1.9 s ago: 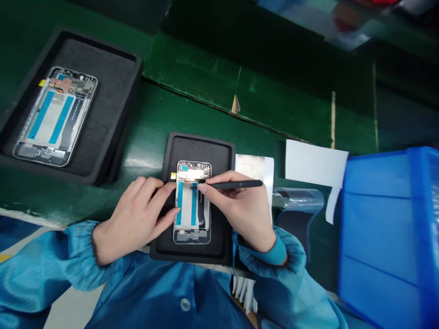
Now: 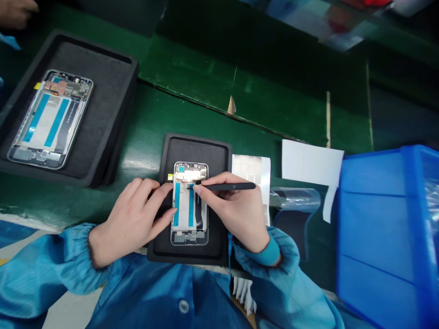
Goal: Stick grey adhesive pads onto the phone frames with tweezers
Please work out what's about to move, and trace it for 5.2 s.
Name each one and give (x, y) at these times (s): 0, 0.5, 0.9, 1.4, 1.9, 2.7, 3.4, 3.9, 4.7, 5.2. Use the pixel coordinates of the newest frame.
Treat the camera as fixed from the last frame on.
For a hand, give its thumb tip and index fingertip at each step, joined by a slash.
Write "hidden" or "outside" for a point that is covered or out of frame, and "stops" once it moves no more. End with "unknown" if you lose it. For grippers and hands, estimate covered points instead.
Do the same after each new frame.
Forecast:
black tweezers: (222, 186) (230, 189) (281, 244) (352, 300) (373, 289) (397, 282) (393, 275) (398, 283) (397, 281) (412, 288)
clear film with black adhesive strips: (294, 218) (294, 218) (294, 218) (294, 218) (288, 225) stops
left hand: (171, 208)/(171, 186) (176, 211)/(187, 189) (171, 215)/(186, 192) (171, 190)/(174, 170) (295, 224)/(309, 203) (318, 227)/(300, 218) (314, 223)/(294, 218) (313, 225)/(296, 221) (310, 224)/(295, 222) (320, 229)/(315, 223)
right hand: (195, 185)/(202, 186) (202, 186)/(208, 187) (237, 230)/(243, 229) (300, 270)/(306, 265) (338, 267)/(344, 263) (358, 257)/(374, 257) (355, 251)/(365, 249) (355, 256)/(371, 256) (351, 255)/(369, 255) (361, 257)/(380, 258)

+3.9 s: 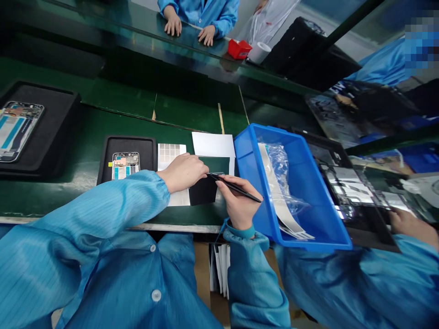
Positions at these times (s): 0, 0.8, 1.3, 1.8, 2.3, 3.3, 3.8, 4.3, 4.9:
black tweezers: (235, 187) (235, 187) (238, 187) (239, 187) (239, 187) (237, 186) (236, 181) (224, 168) (143, 151)
left hand: (205, 174)/(201, 177) (204, 174)/(200, 178) (207, 174)/(209, 174) (209, 173)/(212, 174) (209, 173)/(212, 174) (207, 172)/(212, 173) (206, 171)/(209, 171) (169, 166)/(172, 158) (115, 174)/(120, 168)
right hand: (219, 182)/(225, 179) (218, 182)/(225, 179) (221, 181)/(228, 178) (221, 183)/(228, 180) (221, 181)/(228, 179) (220, 181)/(227, 179) (223, 174)/(229, 173) (205, 165)/(211, 164) (124, 155)/(132, 156)

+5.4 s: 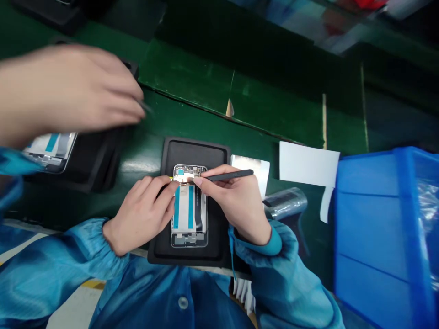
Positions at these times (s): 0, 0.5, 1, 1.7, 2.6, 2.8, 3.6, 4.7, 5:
black tweezers: (224, 176) (224, 176) (223, 177) (270, 199) (274, 244) (277, 250) (284, 253) (372, 236) (385, 214)
black tray with phone frame: (191, 203) (191, 203) (191, 203) (191, 203) (190, 200) (141, 163) (77, 135) stops
white sheet of grey adhesive pads: (251, 181) (251, 181) (251, 181) (251, 181) (251, 181) (251, 181) (251, 206) (229, 183) (232, 186)
clear film with black adhesive strips: (288, 218) (288, 218) (288, 218) (288, 218) (288, 218) (288, 218) (288, 218) (300, 223) (307, 209)
left hand: (170, 199)/(178, 185) (171, 199)/(178, 182) (171, 198)/(178, 182) (169, 200)/(181, 184) (158, 182)/(154, 179) (111, 153)/(106, 147) (248, 168)/(245, 150) (229, 149)/(243, 140) (228, 149)/(244, 139)
right hand: (193, 178)/(201, 177) (193, 178)/(199, 178) (194, 178)/(199, 178) (233, 191)/(238, 189) (257, 242)/(249, 230) (261, 248)/(251, 235) (269, 248)/(259, 237) (347, 219)/(358, 213) (360, 199)/(372, 194)

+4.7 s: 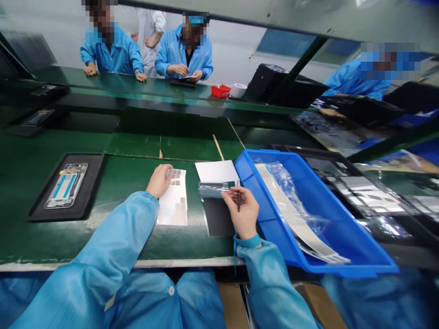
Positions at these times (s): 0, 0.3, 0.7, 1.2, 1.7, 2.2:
black tweezers: (238, 198) (245, 187) (196, 177) (191, 184) stops
white sheet of grey adhesive pads: (172, 196) (176, 198) (177, 199) (175, 201) (179, 203) (178, 200)
clear film with black adhesive strips: (218, 208) (222, 199) stops
right hand: (224, 194)/(231, 190) (230, 183)/(239, 179) (188, 173)/(189, 173) (184, 177)/(185, 177) (184, 179)/(185, 178) (182, 178)/(187, 174)

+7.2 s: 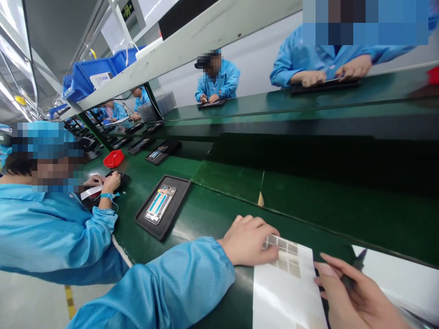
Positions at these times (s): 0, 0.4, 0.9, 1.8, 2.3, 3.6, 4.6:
black tweezers: (355, 272) (362, 275) (356, 276) (352, 280) (340, 275) (344, 273) (377, 295)
black tray with phone frame: (325, 86) (325, 86) (325, 86) (325, 86) (325, 86) (273, 175) (183, 303)
white sheet of grey adhesive pads: (288, 294) (288, 298) (289, 307) (294, 312) (292, 309) stops
left hand: (280, 248)/(277, 235) (278, 248)/(276, 237) (276, 248)/(278, 240) (275, 248)/(278, 240) (275, 248)/(279, 241) (247, 169)/(237, 166) (236, 223)/(252, 211)
right hand: (318, 265)/(320, 262) (324, 265)/(324, 258) (341, 272)/(327, 260) (344, 273)/(318, 264) (341, 274)/(314, 270) (335, 267)/(312, 263) (321, 279)/(347, 272)

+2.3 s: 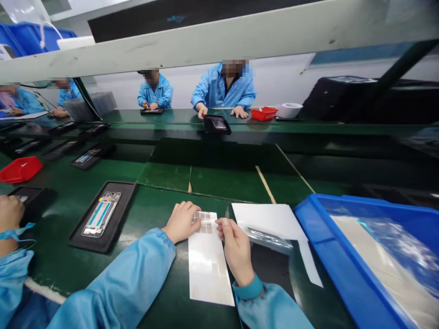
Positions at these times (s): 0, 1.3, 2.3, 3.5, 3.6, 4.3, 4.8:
black tweezers: (226, 222) (227, 220) (236, 224) (267, 272) (262, 267) (265, 294) (256, 303)
black tray with phone frame: (217, 124) (192, 168) (132, 286) (159, 269) stops
white sheet of grey adhesive pads: (209, 256) (208, 255) (208, 255) (214, 288) (207, 282) stops
left hand: (199, 220)/(201, 214) (180, 167)/(174, 165) (174, 210)/(184, 198) (208, 238)/(216, 228) (207, 237)/(215, 231) (210, 243)/(219, 231) (214, 274)/(224, 267)
right hand: (225, 221)/(217, 225) (223, 218)/(216, 222) (217, 227)/(227, 218) (236, 253)/(240, 248) (238, 255)/(242, 252) (237, 280)/(243, 275) (235, 295)/(239, 290)

